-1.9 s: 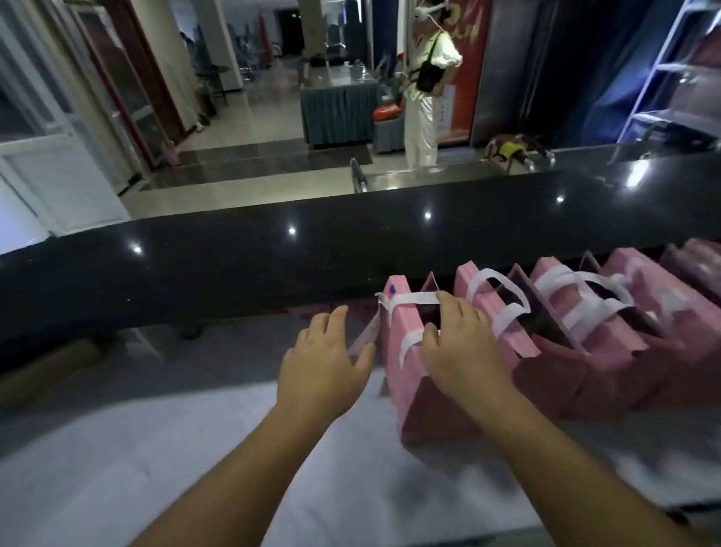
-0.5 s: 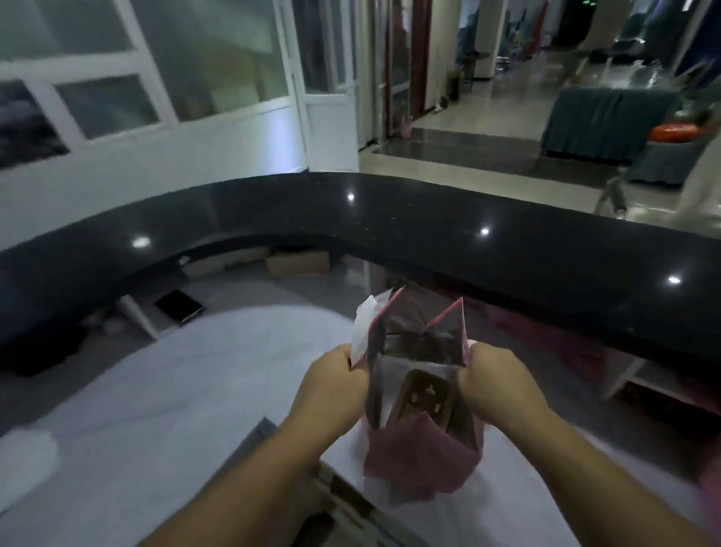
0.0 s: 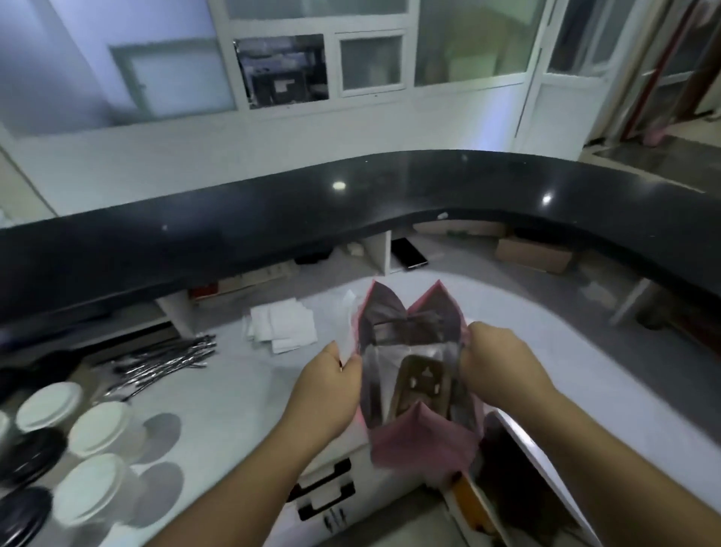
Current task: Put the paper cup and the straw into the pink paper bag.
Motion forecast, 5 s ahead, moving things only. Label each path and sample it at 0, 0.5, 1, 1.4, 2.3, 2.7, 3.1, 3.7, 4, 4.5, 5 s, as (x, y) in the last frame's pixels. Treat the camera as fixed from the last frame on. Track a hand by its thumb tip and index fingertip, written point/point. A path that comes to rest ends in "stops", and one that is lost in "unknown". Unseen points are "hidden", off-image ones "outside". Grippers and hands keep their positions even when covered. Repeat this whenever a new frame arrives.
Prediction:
pink paper bag with white handles: (417, 383) (275, 388) (234, 382) (228, 390) (234, 390) (238, 395) (240, 392) (233, 389) (232, 394) (233, 380) (234, 382)
white paper cup with white lid: (108, 432) (108, 432) (108, 432) (108, 432) (132, 282) (247, 359) hidden hidden hidden (253, 374) (253, 374)
white paper cup with white lid: (97, 492) (97, 492) (97, 492) (97, 492) (97, 492) (97, 492) (97, 492) (97, 492) (97, 492) (96, 488) (97, 398)
left hand: (351, 348)/(353, 364) (200, 378)/(209, 387) (158, 365)/(174, 372) (118, 403)/(117, 369) (139, 313)/(130, 251) (247, 375)/(255, 336) (263, 376)/(265, 348) (247, 386)/(254, 356) (252, 374)/(251, 356) (105, 488)/(109, 437) (91, 426)/(88, 359)
right hand: (469, 346)/(471, 353) (310, 341)/(311, 353) (267, 341)/(270, 352) (245, 345)/(254, 360) (251, 352)/(259, 364) (263, 339)/(280, 359) (275, 344)/(288, 357) (273, 347)/(284, 361) (270, 346)/(283, 360) (257, 339)/(273, 361) (257, 343)/(276, 362)

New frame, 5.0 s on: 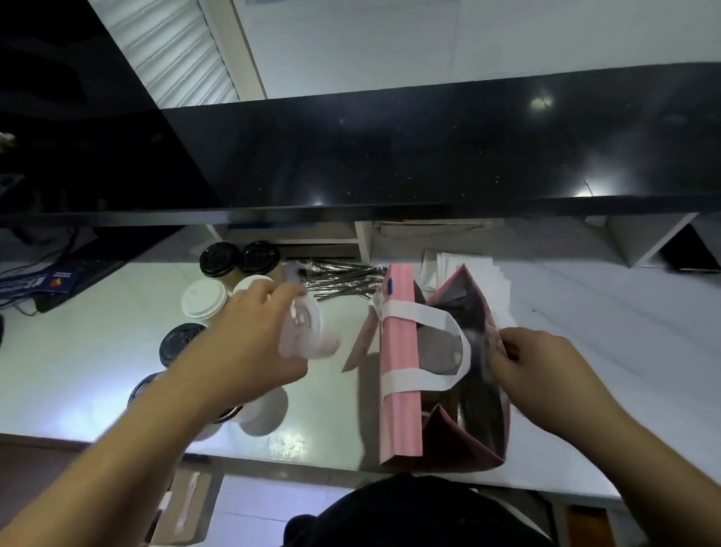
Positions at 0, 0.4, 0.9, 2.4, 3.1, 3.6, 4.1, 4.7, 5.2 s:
pink paper bag with white handles: (442, 372) (451, 407) (446, 385) (445, 350) (435, 353) (438, 346) (435, 339) (431, 338) (435, 348)
white paper cup with white lid: (306, 329) (474, 327) (453, 405) stops
white paper napkin: hidden hidden hidden hidden hidden (484, 283) (486, 281) (481, 273) (526, 250)
left hand: (302, 365)/(308, 288) (472, 369)/(489, 264) (432, 397)/(461, 369) (399, 330)/(392, 332) (376, 322)/(373, 303) (381, 315)/(375, 299) (380, 321)/(377, 298) (379, 319)/(375, 297) (378, 315)/(377, 295)
right hand: (486, 340)/(506, 376) (499, 344)/(511, 384) (516, 351)/(533, 381) (534, 280)/(530, 311) (464, 285)/(483, 277) (491, 286)/(487, 296) (447, 281)/(464, 286) (470, 278)/(469, 285) (533, 243)/(522, 229)

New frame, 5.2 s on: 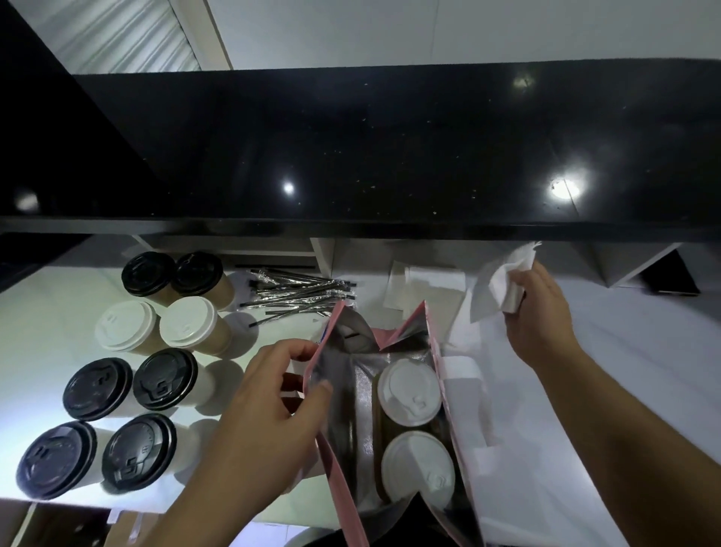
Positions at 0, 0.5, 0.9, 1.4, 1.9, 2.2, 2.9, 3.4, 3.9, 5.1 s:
pink paper bag with white handles: (390, 426) (392, 438) (400, 456) (397, 451) (409, 435) (405, 435) (409, 432) (412, 430) (427, 435) (429, 452)
white paper napkin: (504, 282) (445, 353) (366, 394) (393, 432) (418, 432) stops
wrapped black straws: hidden hidden hidden hidden hidden hidden (317, 320) (280, 285) (423, 425) hidden
left hand: (322, 382)/(322, 354) (328, 376)/(328, 355) (336, 381)/(335, 357) (335, 383)/(331, 362) (269, 323)/(278, 319) (278, 324)/(283, 317) (286, 323)/(291, 318) (267, 316)/(273, 320) (413, 426)/(410, 435) (426, 360)/(432, 361)
right hand: (512, 276)/(501, 263) (453, 352)/(435, 364) (377, 406)/(374, 394) (424, 435)/(407, 425) (427, 379)/(457, 372) (453, 372)/(464, 402) (447, 364)/(459, 397) (461, 367)/(460, 399) (475, 365)/(484, 407) (473, 372)/(484, 393)

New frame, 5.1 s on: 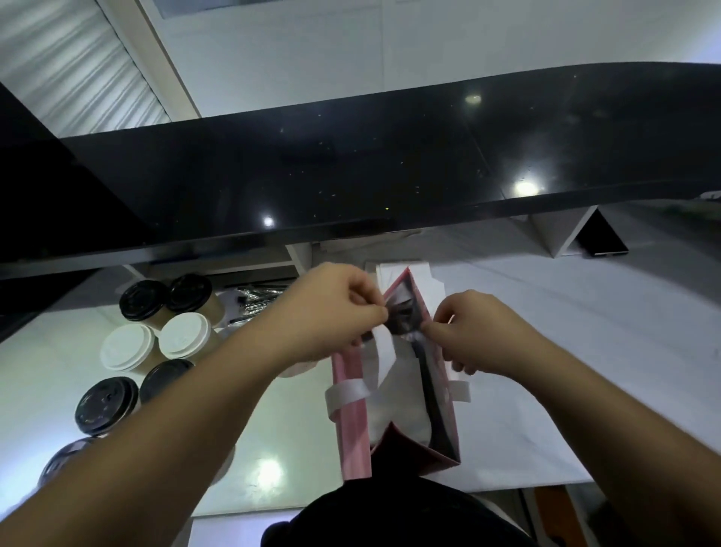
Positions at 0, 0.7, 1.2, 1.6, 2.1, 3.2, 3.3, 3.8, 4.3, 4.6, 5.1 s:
pink paper bag with white handles: (397, 389) (366, 383) (357, 385) (356, 390) (366, 387) (370, 387) (371, 387) (372, 390) (374, 383) (373, 378) (369, 383)
left hand: (381, 310)/(385, 309) (344, 449)/(328, 432) (281, 321)/(287, 321) (292, 333)/(296, 303) (298, 397)/(317, 363) (309, 367)/(315, 362) (303, 366)/(323, 355) (354, 346)/(342, 350) (364, 353)/(368, 346) (319, 351)/(327, 344) (303, 343)/(316, 335)
right hand: (428, 324)/(439, 341) (385, 291)/(389, 296) (433, 333)/(442, 355) (435, 392)/(433, 375) (444, 372)/(432, 364) (439, 367)/(440, 349) (439, 358)/(432, 342) (405, 352)/(399, 343) (437, 347)/(438, 345) (455, 351)/(444, 341) (433, 368)/(423, 324)

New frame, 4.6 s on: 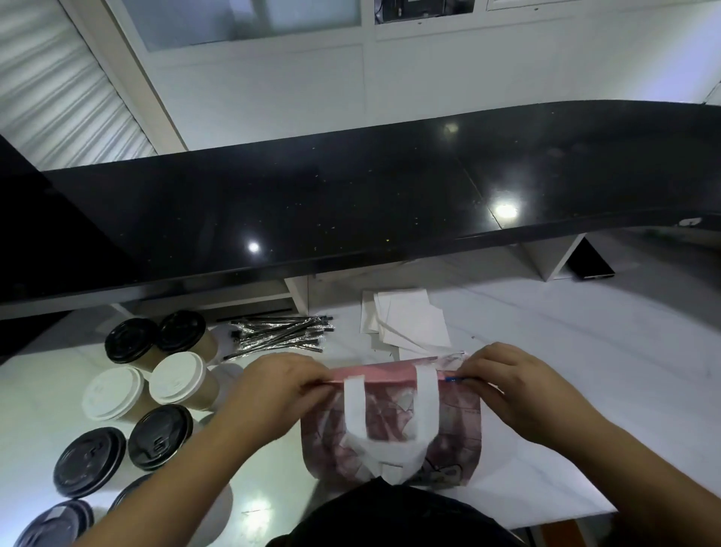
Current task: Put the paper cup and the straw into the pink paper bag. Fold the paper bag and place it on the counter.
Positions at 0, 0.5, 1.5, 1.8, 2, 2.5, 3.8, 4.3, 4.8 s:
pink paper bag with white handles: (391, 422) (390, 424) (322, 265) (244, 161) (214, 142) (192, 168) (197, 173) stops
left hand: (329, 392)/(336, 384) (309, 383)/(323, 374) (206, 237)/(209, 208) (119, 168)/(144, 144) (154, 162)/(151, 133) (138, 184)/(149, 168) (478, 320)/(473, 259) outside unknown
right hand: (467, 385)/(455, 376) (447, 405)/(434, 359) (302, 138)/(331, 138) (216, 20)/(234, 21) (189, 30)/(188, 29) (169, 84)/(159, 84) (540, 354)/(565, 321) unknown

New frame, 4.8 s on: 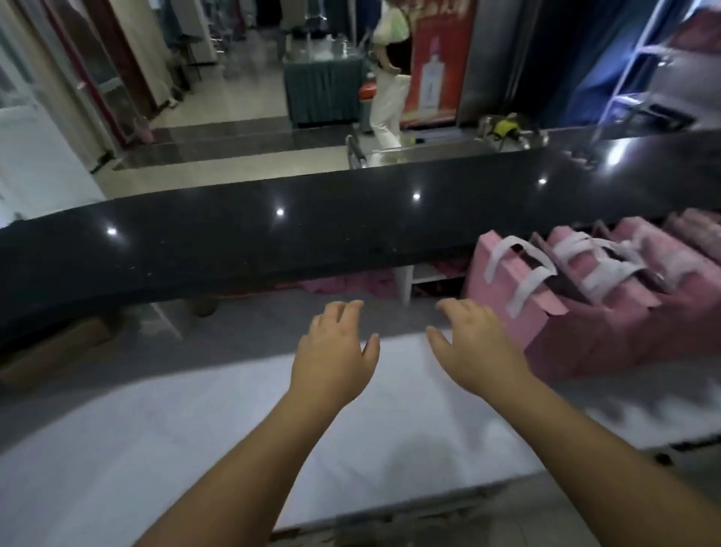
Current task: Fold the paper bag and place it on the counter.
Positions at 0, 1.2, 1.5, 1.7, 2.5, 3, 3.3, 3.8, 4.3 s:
pink paper bag with white handles: (532, 307) (563, 283) (545, 285) (510, 308) hidden hidden hidden hidden hidden
left hand: (374, 331)/(357, 297) (510, 273)/(493, 270) (477, 272)/(480, 286) (434, 294)/(439, 311) unknown
right hand: (430, 328)/(439, 307) (562, 271)/(566, 271) (552, 289)/(557, 282) (517, 281)/(512, 286) outside unknown

